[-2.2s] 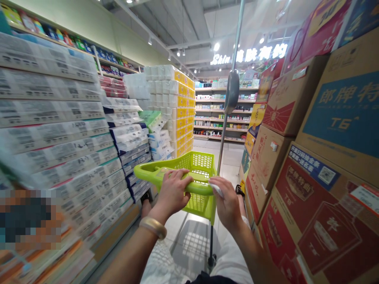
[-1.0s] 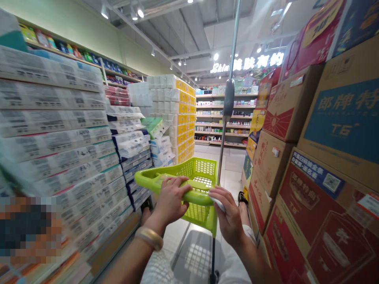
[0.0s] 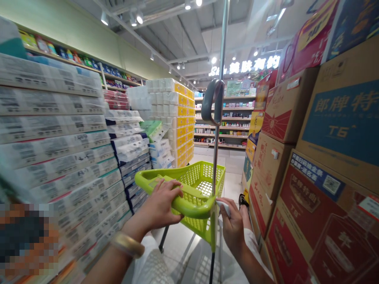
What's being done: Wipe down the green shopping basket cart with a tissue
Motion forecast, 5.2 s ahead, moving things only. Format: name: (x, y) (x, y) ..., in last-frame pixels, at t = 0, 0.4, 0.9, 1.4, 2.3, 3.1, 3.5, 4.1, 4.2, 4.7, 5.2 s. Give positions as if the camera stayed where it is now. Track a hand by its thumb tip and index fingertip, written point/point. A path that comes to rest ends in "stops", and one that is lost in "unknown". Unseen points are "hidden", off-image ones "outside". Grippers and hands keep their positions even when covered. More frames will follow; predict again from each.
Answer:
white tissue: (224, 207) (221, 207) (220, 196) (211, 199) (208, 199) (206, 204) (201, 206) (195, 201) stops
left hand: (179, 215)/(183, 199) (212, 215)/(204, 207) (205, 218)/(197, 213) (203, 216)/(196, 213) (204, 212)/(203, 197) unknown
right hand: (221, 207)/(215, 201) (217, 208)/(213, 198) (216, 199)/(213, 190) (210, 199)/(202, 196) (208, 199)/(199, 197) (201, 205)/(200, 202) (199, 211)/(197, 204) (196, 209)/(193, 199) (195, 210)/(192, 199) (191, 208)/(189, 202) (193, 202)/(188, 199)

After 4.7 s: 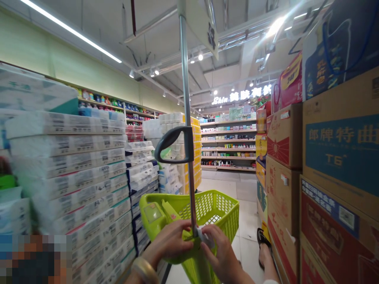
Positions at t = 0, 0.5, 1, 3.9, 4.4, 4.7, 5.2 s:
green shopping basket cart: (195, 218) (195, 217) (196, 218) (200, 233) (198, 230) (204, 231) (201, 222)
white tissue: (205, 237) (204, 235) (205, 235) (211, 236) (206, 236) (207, 236) (212, 229)
right hand: (202, 243)/(200, 237) (203, 236)/(198, 232) (204, 240)/(202, 233) (204, 240)/(201, 230) (203, 240)/(198, 231) (203, 239)/(197, 230) (211, 232)/(203, 227)

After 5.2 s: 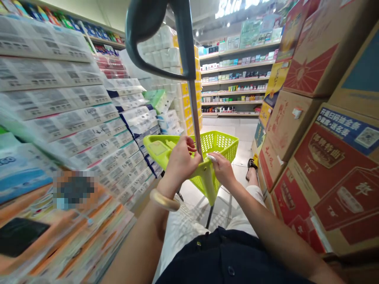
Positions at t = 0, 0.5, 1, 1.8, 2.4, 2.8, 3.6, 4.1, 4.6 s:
white tissue: (211, 158) (212, 162) (209, 176) (207, 178) (210, 182) (213, 170) (208, 165) (204, 168) (198, 172)
left hand: (199, 153)/(196, 145) (200, 159)/(200, 157) (198, 160)/(197, 160) (197, 161)/(196, 160) (197, 161)/(195, 160) (197, 161)/(195, 161) (191, 165)/(188, 167) (192, 167)/(187, 168) (190, 167)/(184, 167)
right hand: (210, 160)/(203, 157) (212, 165)/(209, 159) (208, 179)/(207, 174) (205, 182)/(205, 176) (208, 182)/(207, 178) (212, 171)/(206, 168) (210, 170)/(200, 163) (206, 170)/(197, 165) (202, 172)/(192, 168)

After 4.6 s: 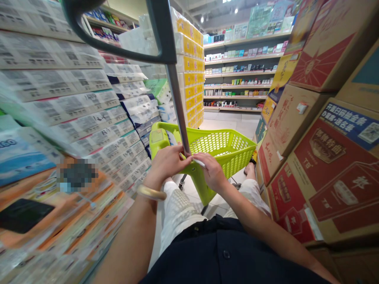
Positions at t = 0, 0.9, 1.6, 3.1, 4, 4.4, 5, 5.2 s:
white tissue: (200, 163) (201, 161) (200, 166) (204, 176) (211, 169) (214, 166) (205, 162) (214, 160)
left hand: (192, 157)/(186, 157) (189, 158)/(184, 158) (173, 150)/(176, 143) (197, 169)/(198, 165) (198, 171)/(200, 165) stops
right hand: (204, 163)/(194, 158) (204, 163)/(195, 158) (205, 169)/(195, 161) (205, 175)/(199, 174) (204, 181)/(198, 180) (212, 172)/(207, 168) (211, 168)/(201, 159) (216, 166)/(206, 157)

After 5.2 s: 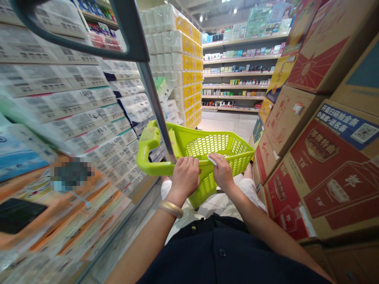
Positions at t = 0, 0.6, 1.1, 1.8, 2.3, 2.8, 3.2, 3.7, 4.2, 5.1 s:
white tissue: (211, 159) (204, 163) (210, 160) (209, 160) (211, 159) (205, 162) (206, 161) (209, 161) stops
left hand: (197, 171)/(197, 166) (196, 170)/(197, 166) (197, 170)/(197, 167) (197, 169)/(197, 166) (197, 169)/(197, 166) (197, 169)/(197, 165) (197, 169)/(197, 166) (197, 170)/(197, 166) (193, 168)/(194, 163) (204, 173)/(208, 157)

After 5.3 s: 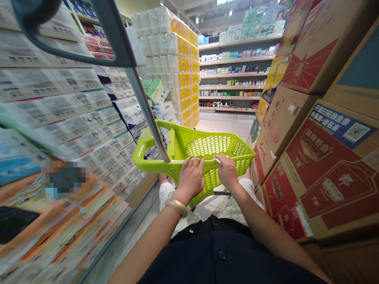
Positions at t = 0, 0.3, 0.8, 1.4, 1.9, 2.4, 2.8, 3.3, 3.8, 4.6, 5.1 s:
white tissue: (217, 160) (216, 160) (220, 158) (208, 163) (211, 163) (214, 164) (211, 165) (216, 165) (223, 164) (215, 165) (222, 163)

